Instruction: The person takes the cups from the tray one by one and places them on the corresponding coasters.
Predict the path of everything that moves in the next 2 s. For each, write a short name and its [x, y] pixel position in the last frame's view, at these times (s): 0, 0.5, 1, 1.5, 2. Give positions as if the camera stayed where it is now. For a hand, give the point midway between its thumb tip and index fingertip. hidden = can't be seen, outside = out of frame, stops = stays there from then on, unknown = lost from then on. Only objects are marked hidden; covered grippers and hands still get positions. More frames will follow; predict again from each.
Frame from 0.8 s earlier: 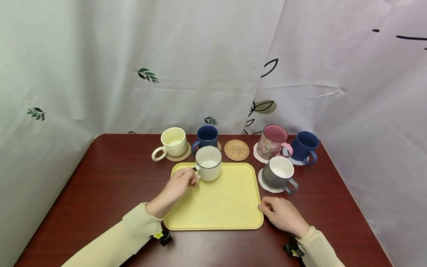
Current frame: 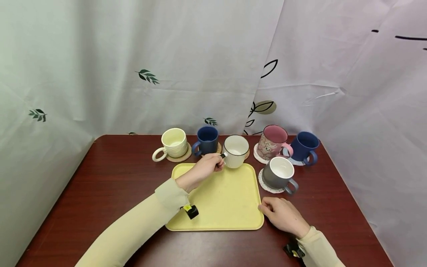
white mug with black rim: [236, 151] [239, 146] stops
left hand: [218, 163] [225, 156] [226, 155] stops

